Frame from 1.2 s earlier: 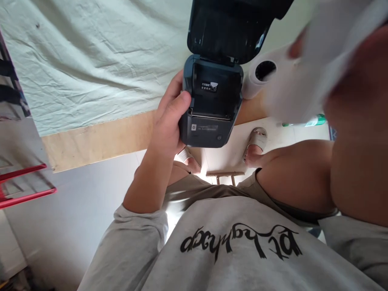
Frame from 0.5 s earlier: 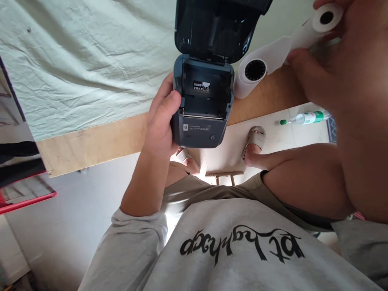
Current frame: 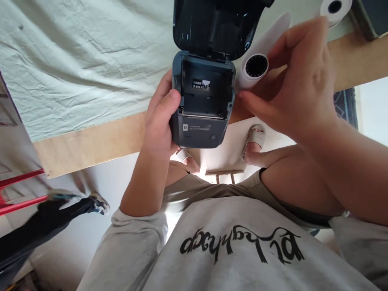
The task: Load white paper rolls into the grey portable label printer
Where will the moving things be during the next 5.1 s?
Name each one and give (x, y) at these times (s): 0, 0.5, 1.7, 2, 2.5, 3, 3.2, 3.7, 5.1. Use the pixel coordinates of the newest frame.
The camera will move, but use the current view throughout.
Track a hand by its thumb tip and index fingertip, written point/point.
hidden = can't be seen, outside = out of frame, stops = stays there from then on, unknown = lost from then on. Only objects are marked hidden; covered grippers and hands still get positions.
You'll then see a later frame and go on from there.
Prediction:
grey portable label printer: (204, 97) (201, 101) (202, 101) (202, 102) (201, 106) (198, 103) (203, 101) stops
white paper roll with wide black core: (253, 71) (255, 76) (262, 77) (288, 61) (217, 74) (202, 106) (206, 108) (206, 126) (205, 99)
left hand: (178, 88)/(194, 67) (176, 93)/(192, 75) (177, 90)/(188, 70) (178, 92)/(189, 74) (187, 105)/(189, 73) (192, 119)/(184, 63) (198, 129)/(185, 63) (190, 112)/(188, 69) (178, 88)/(192, 75)
right hand: (244, 99)/(269, 63) (243, 97)/(250, 68) (259, 93)/(261, 44) (283, 79)/(291, 15) (226, 97)/(222, 41) (215, 130)/(215, 114) (259, 80)/outside (226, 99)/(226, 55) (275, 44)/(265, 47)

